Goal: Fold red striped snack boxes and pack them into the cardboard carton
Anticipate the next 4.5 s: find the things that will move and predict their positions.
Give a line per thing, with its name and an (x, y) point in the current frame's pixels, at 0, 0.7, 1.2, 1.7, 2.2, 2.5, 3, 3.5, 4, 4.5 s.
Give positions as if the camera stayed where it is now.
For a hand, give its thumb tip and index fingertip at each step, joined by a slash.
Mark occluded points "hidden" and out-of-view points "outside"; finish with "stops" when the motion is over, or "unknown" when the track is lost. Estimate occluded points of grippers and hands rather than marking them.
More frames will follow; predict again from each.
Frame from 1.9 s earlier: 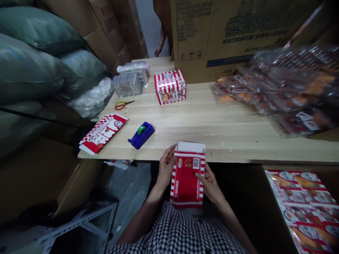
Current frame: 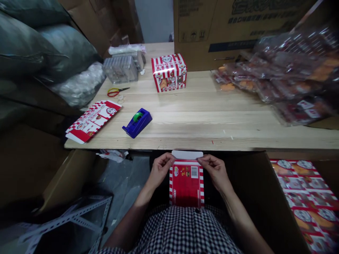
red striped snack box: (186, 182) (185, 179) (187, 182) (188, 182) (189, 182) (189, 180) (190, 185) (187, 185) (185, 188) (184, 202)
left hand: (175, 159)/(175, 162) (175, 155)/(175, 149) (177, 161)/(179, 161) (182, 158)/(186, 154) (183, 159)/(188, 154) (185, 158)/(189, 157) (181, 170)/(194, 162) (177, 173)/(187, 161) (175, 161)/(181, 161) (195, 194)/(195, 200)
right hand: (199, 160)/(200, 162) (197, 156)/(194, 148) (203, 163)/(200, 164) (194, 159)/(189, 154) (198, 161)/(192, 157) (196, 158)/(192, 155) (203, 167)/(195, 162) (200, 172)/(192, 168) (197, 177)/(188, 175) (204, 208)/(194, 211)

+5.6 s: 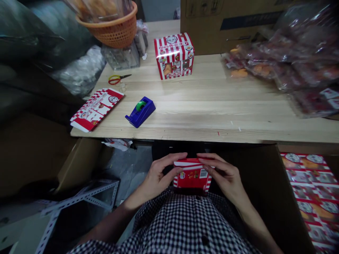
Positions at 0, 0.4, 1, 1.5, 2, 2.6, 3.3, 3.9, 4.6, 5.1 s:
red striped snack box: (192, 176) (191, 174) (193, 173) (197, 169) (199, 166) (202, 161) (197, 160) (202, 168) (213, 124) (195, 110)
clear plastic snack packet: hidden hidden hidden hidden hidden hidden hidden hidden (300, 74) (275, 82)
left hand: (180, 168)/(187, 156) (180, 163)/(186, 155) (180, 155)/(186, 152) (128, 113)/(126, 115) (129, 113)/(131, 115) (136, 128)/(137, 129) (191, 152)/(175, 136) (194, 156)/(201, 150) (209, 113)/(206, 104) (188, 104)/(184, 99)
right hand: (206, 166)/(199, 161) (204, 165)/(199, 160) (200, 157)/(195, 153) (210, 156)/(206, 154) unknown

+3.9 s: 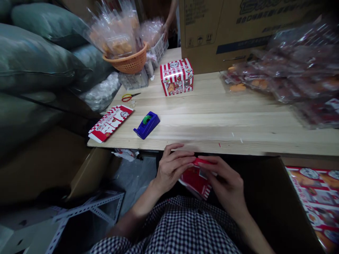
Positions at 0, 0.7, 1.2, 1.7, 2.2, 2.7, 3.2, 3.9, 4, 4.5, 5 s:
red striped snack box: (196, 176) (210, 135) (196, 122) (203, 118) (202, 116) (197, 125) (204, 141) (204, 141) (205, 141) (205, 141) (208, 136)
clear plastic snack packet: hidden (287, 89) (275, 93) (255, 100) (198, 109) (154, 139) (159, 144) (161, 146) (162, 145) (170, 143) (177, 132)
left hand: (191, 165)/(197, 160) (206, 125)/(204, 117) (189, 117)/(186, 112) (198, 118)/(196, 105) (179, 122)/(184, 112) (147, 147)/(143, 144) (154, 145)/(152, 142) (157, 148)/(157, 143) (158, 147)/(159, 141) (174, 144)/(174, 139) (174, 136)/(173, 130)
right hand: (206, 170)/(200, 165) (233, 117)/(233, 117) (287, 86)/(278, 89) (249, 111)/(251, 109) (213, 127)/(209, 120) (205, 134)/(183, 124) (208, 158)/(190, 135) (200, 156)/(191, 131) (200, 156)/(191, 132) (201, 155)/(192, 131) (200, 148)/(195, 125)

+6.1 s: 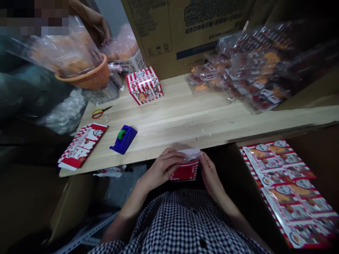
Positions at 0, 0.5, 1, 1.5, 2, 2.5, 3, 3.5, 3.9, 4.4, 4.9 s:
red striped snack box: (185, 167) (178, 168) (183, 177) (186, 175) (194, 172) (199, 171) (189, 172) (189, 176) (189, 175) (186, 185) (186, 183)
left hand: (179, 166)/(188, 163) (168, 158)/(171, 155) (178, 163)/(179, 162) (176, 160)/(177, 157) (184, 159)/(183, 157) (188, 159)/(185, 156) (179, 162)/(179, 159) (180, 161)/(184, 157) (181, 160)/(184, 155) (177, 158)/(180, 154) (178, 159)/(182, 158)
right hand: (199, 158)/(195, 151) (190, 154)/(189, 153) (193, 161)/(194, 161) (195, 159)/(195, 156) (212, 158)/(204, 153) (212, 162)/(211, 157) (213, 160)/(215, 154) (202, 161)/(198, 158) (201, 162)/(194, 157) (194, 159)/(190, 155) (193, 158)/(189, 157)

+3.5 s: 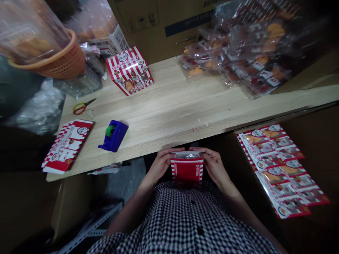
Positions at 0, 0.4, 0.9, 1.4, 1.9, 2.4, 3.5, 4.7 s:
red striped snack box: (187, 170) (187, 169) (185, 180) (184, 179) (185, 177) (186, 178) (184, 180) (174, 130)
left hand: (177, 156)/(181, 151) (178, 155)/(180, 149) (174, 152)/(176, 148) (174, 154)/(179, 153) (178, 150)/(182, 148) (176, 158)/(183, 148) (105, 144)/(104, 147) (151, 133)/(152, 122)
right hand: (199, 153)/(195, 150) (199, 155)/(192, 150) (192, 152)/(187, 148) (190, 151)/(186, 151) (190, 149)/(187, 148) (195, 156)/(188, 149) (189, 156)/(184, 152) (184, 135)/(176, 128)

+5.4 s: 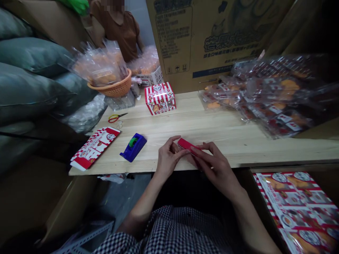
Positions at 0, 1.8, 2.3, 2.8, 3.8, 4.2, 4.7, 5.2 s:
red striped snack box: (95, 147) (98, 144) (94, 145) (187, 166) (206, 169) (201, 180) (197, 180) (189, 193)
left hand: (190, 150)/(182, 136) (112, 138)/(107, 135) (97, 148)/(93, 146) (166, 157)/(166, 145) (204, 171)/(202, 163) (196, 160)/(195, 151) (186, 156)/(181, 145) (176, 167)/(177, 164)

